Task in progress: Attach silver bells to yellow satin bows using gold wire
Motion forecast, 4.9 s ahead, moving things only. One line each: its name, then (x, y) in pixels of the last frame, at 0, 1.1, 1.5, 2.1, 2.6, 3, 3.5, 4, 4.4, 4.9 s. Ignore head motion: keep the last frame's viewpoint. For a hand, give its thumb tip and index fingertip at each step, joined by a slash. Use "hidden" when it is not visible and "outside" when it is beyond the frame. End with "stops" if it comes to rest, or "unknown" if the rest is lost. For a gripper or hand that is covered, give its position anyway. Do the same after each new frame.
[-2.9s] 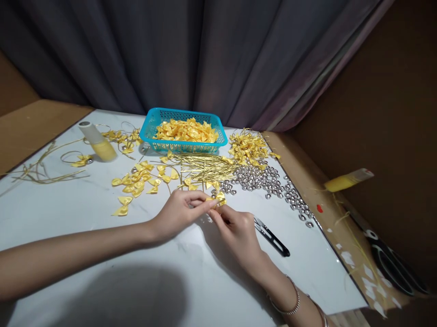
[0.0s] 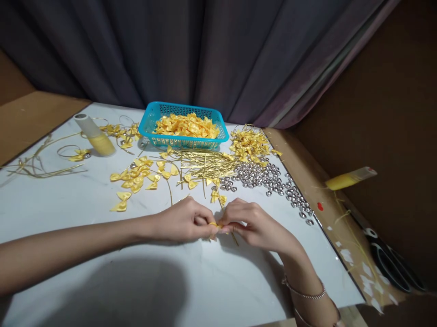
yellow satin bow with silver bell and gold wire loop: (215, 227) (217, 238) (215, 248) (214, 248) (217, 235) (211, 215) (210, 209) (211, 213) (212, 215) (216, 210)
left hand: (219, 233)/(213, 241) (218, 246)/(214, 252) (215, 255)/(211, 259) (213, 257)/(209, 261) (218, 242)/(213, 249) (209, 219)/(207, 230) (207, 215)/(206, 224) (208, 221)/(208, 228) (214, 220)/(212, 225) (215, 205)/(219, 219)
right hand: (223, 222)/(221, 235) (254, 194)/(240, 189) (265, 187)/(252, 177) (265, 186)/(253, 177) (277, 172)/(279, 167) (238, 195)/(234, 186) (222, 211)/(227, 219) (221, 207)/(227, 220) (221, 205)/(228, 219) (226, 200)/(234, 214)

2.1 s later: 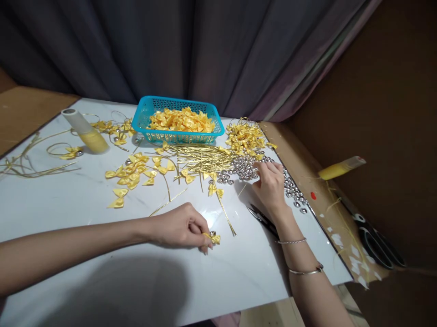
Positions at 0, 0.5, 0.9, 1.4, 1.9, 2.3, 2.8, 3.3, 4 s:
yellow satin bow with silver bell and gold wire loop: (213, 238) (216, 226) (210, 207) (208, 201) (209, 205) (210, 207) (214, 202) (212, 201) (214, 211)
left hand: (212, 246)/(208, 251) (216, 232)/(212, 240) (208, 211)/(206, 222) (206, 207)/(205, 215) (207, 213)/(206, 219) (213, 211)/(211, 217) (213, 197)/(217, 210) (213, 196)/(215, 209) (212, 207)/(217, 197)
right hand: (261, 178)/(249, 169) (273, 163)/(274, 157) (235, 186)/(231, 178) (219, 203)/(225, 210) (218, 199)/(225, 211) (219, 197)/(225, 210) (223, 192)/(231, 205) (219, 193)/(231, 207) (212, 199)/(217, 215)

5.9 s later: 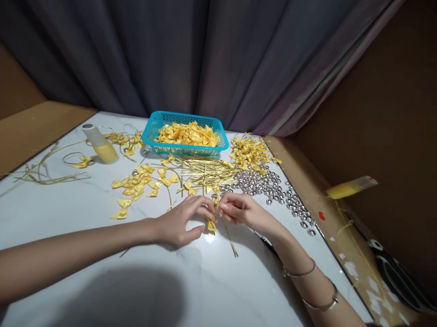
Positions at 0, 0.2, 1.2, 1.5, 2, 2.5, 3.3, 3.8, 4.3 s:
yellow satin bow with silver bell and gold wire loop: (211, 224) (214, 226) (206, 213) (202, 210) (201, 207) (202, 212) (208, 212) (208, 214) (208, 219)
left hand: (205, 226)/(216, 222) (212, 221)/(216, 222) (213, 201)/(215, 207) (211, 196)/(211, 203) (211, 196)/(212, 200) (212, 197)/(214, 199) (209, 194)/(209, 198) (209, 196)/(208, 201) (211, 201)/(209, 209)
right hand: (218, 204)/(223, 215) (219, 206)/(223, 218) (216, 207)/(216, 214) (209, 209)/(203, 211) (204, 205)/(204, 204) (203, 208)/(205, 205) (208, 209)/(206, 204) (208, 209)/(204, 207) (210, 216)/(208, 212)

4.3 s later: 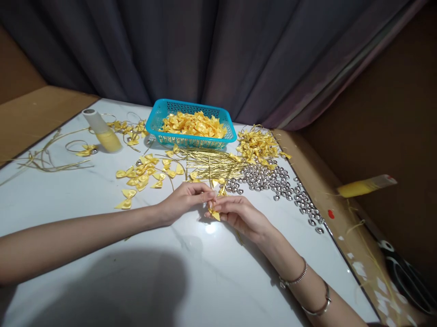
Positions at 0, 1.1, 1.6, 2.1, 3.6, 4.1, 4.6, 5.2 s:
yellow satin bow with silver bell and gold wire loop: (214, 213) (212, 201) stops
black thread snips: hidden (276, 236) (257, 221) (227, 207) (223, 205) stops
left hand: (218, 194)/(215, 202) (217, 188)/(213, 200) (216, 187)/(212, 198) (216, 187)/(212, 197) (217, 184)/(221, 185) (217, 185)/(221, 185) (217, 190)/(221, 195) (219, 191)/(221, 197)
right hand: (216, 210)/(213, 206) (278, 240)/(274, 233) (254, 221)/(246, 210) (222, 210)/(223, 220) (218, 208)/(219, 217) (216, 207)/(217, 217) (217, 206)/(215, 216) (215, 206)/(214, 214)

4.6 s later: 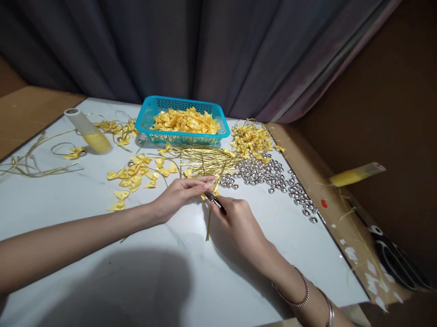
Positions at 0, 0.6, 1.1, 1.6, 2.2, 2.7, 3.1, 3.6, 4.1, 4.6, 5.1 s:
yellow satin bow with silver bell and gold wire loop: (206, 195) (206, 197) (201, 203) (204, 201) (213, 189) (213, 193) (211, 197) (208, 196) (203, 209) stops
black thread snips: (215, 202) (215, 202) (247, 207) hidden hidden hidden (267, 235) stops
left hand: (211, 186)/(215, 191) (212, 187)/(215, 193) (202, 173)/(192, 181) (203, 203)/(200, 201) (214, 192)/(212, 188) (216, 185)/(216, 191) (213, 188)/(214, 192) (213, 191)/(211, 194) (205, 209)/(205, 213) (194, 217)/(194, 222) (201, 214)/(203, 218)
right hand: (212, 202)/(211, 213) (210, 202)/(209, 210) (247, 212)/(248, 217) (217, 201)/(211, 200) (219, 188)/(211, 184) (215, 192)/(209, 183) (217, 191)/(217, 184) (215, 196)/(221, 185) (216, 204)/(218, 202) (222, 211)/(207, 206) (213, 203)/(207, 195)

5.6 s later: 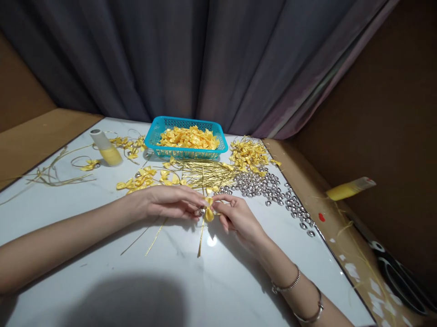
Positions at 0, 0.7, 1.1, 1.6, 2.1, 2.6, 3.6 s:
yellow satin bow with silver bell and gold wire loop: (209, 210) (208, 203) (207, 210) (207, 201) (205, 197) (203, 205) (207, 208)
left hand: (210, 210)/(209, 209) (210, 198)/(201, 196) (211, 208)/(206, 206) (211, 195)/(205, 198) (209, 196)/(214, 197) (211, 196)/(211, 205) (212, 199)/(214, 217)
right hand: (211, 205)/(207, 204) (219, 197)/(224, 207) (220, 207)/(227, 212) (216, 198)/(221, 202) (218, 197)/(215, 200) (209, 208)/(209, 196) (211, 207)/(210, 204)

